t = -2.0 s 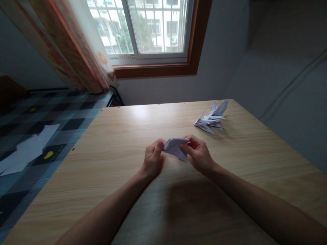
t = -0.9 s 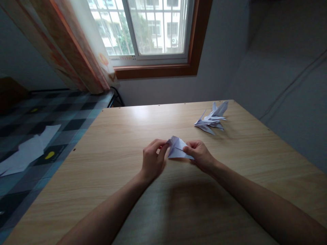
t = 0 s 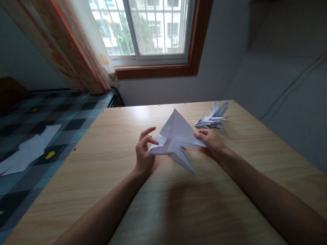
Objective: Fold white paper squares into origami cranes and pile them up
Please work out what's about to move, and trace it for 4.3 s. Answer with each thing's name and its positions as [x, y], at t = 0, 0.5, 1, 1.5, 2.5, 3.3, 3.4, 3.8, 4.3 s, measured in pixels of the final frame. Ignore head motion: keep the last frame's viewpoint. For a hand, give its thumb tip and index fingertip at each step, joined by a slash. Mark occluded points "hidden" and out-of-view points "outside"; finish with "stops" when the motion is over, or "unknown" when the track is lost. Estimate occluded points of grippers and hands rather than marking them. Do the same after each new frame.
white origami paper: [176, 138] [175, 139] [173, 143] [178, 140] [174, 156] [150, 148] [141, 146] [125, 139] [126, 137]
white origami paper: [204, 124] [204, 124] [204, 124] [204, 124] [204, 124] [204, 124] [204, 124] [204, 123] [185, 139]
left hand: [159, 143]/[157, 147] [145, 138]/[149, 132] unknown
right hand: [194, 135]/[197, 140] [196, 142]/[201, 146] [191, 150]/[190, 151] [191, 136]/[189, 134] [174, 158]/[176, 136] [179, 156]/[178, 143] [187, 143]/[188, 132] [197, 131]/[199, 123] [191, 144]/[183, 138]

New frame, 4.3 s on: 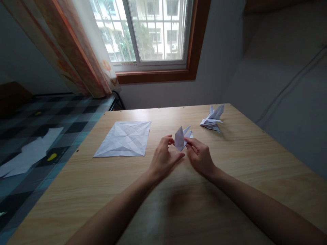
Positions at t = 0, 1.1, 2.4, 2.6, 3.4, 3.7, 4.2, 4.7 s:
white origami paper: [181, 139] [179, 142] [177, 142] [178, 141] [182, 147] [182, 147] [179, 143] [176, 147]
left hand: [181, 154]/[174, 144] [183, 153]/[182, 148] [175, 146]/[169, 141] [180, 152]/[173, 142] [179, 153]/[178, 147] [180, 154]/[179, 143] [180, 149]/[180, 152] [175, 146]/[166, 141]
right hand: [188, 145]/[181, 139] [181, 153]/[184, 151] [181, 154]/[182, 152] [181, 152]/[183, 150] [182, 149]/[185, 144] [183, 148]/[184, 148] [183, 150]/[189, 145] [178, 156]/[180, 146]

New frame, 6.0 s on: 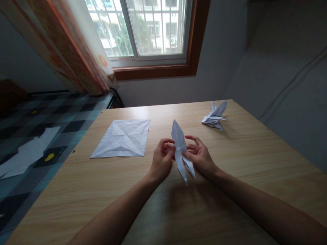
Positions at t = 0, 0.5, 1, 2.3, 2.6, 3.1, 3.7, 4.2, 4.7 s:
white origami paper: [180, 149] [174, 143] [176, 146] [180, 149] [181, 152] [182, 151] [182, 157] [184, 157] [181, 145]
left hand: [177, 147]/[173, 144] [171, 146]/[167, 138] [172, 150]/[168, 143] [181, 153]/[171, 147] [181, 152]/[171, 146] [180, 152]/[169, 143] [183, 156]/[179, 151] [182, 155]/[171, 154] [176, 149]/[171, 142]
right hand: [182, 153]/[186, 138] [182, 155]/[187, 146] [183, 154]/[185, 142] [187, 155]/[185, 153] [188, 151]/[188, 150] [187, 148]/[187, 139] [186, 160]/[181, 149] [186, 151]/[187, 149] [187, 146]/[191, 139]

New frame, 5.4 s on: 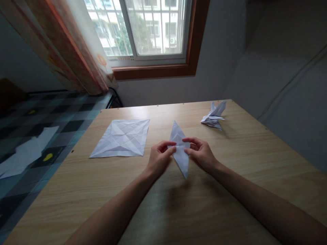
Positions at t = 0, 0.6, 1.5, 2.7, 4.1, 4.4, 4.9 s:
white origami paper: [179, 148] [176, 142] [175, 153] [176, 144] [179, 150] [180, 150] [193, 144]
left hand: [175, 148]/[176, 145] [176, 146]/[172, 147] [172, 143]/[171, 147] unknown
right hand: [184, 150]/[183, 141] [182, 152]/[183, 142] [186, 146]/[186, 152] [189, 146]/[196, 150] [184, 151]/[178, 143] [188, 148]/[182, 140] [202, 134]/[202, 126]

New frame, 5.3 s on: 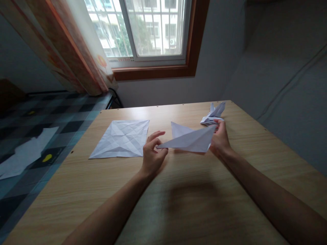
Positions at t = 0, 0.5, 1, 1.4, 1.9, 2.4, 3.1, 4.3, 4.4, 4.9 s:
white origami paper: [192, 139] [178, 143] [181, 135] [182, 143] [183, 138] [182, 140] [125, 138] [123, 135] stops
white origami paper: [209, 120] [209, 120] [209, 120] [209, 120] [209, 120] [209, 120] [209, 122] [181, 147] [180, 147] [179, 145]
left hand: [167, 148]/[163, 151] [159, 141]/[153, 141] [156, 140]/[166, 136] [174, 147]/[171, 138] [164, 137]/[160, 137] [162, 134]/[159, 146] [105, 137]/[97, 139] [181, 146]/[174, 136] [179, 146]/[171, 137] [179, 144]/[176, 145]

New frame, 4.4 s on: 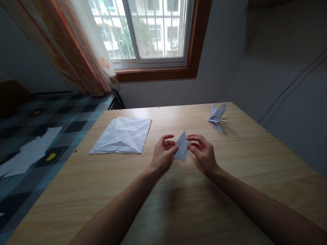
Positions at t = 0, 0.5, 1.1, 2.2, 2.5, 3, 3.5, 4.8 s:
white origami paper: [181, 147] [181, 146] [182, 143] [183, 140] [182, 141] [185, 146] [183, 155] [188, 153]
left hand: [180, 147]/[173, 138] [180, 145]/[177, 146] [184, 152]/[180, 150] [185, 154]/[178, 141] [184, 153]/[181, 141] [183, 153]/[181, 146] [181, 154]/[177, 150] [180, 158]/[185, 155]
right hand: [188, 145]/[187, 141] [181, 153]/[185, 142] [181, 156]/[186, 148] [186, 148]/[189, 146] [188, 146]/[188, 145] [190, 141]/[193, 142] [185, 154]/[189, 146] [187, 153]/[189, 156]

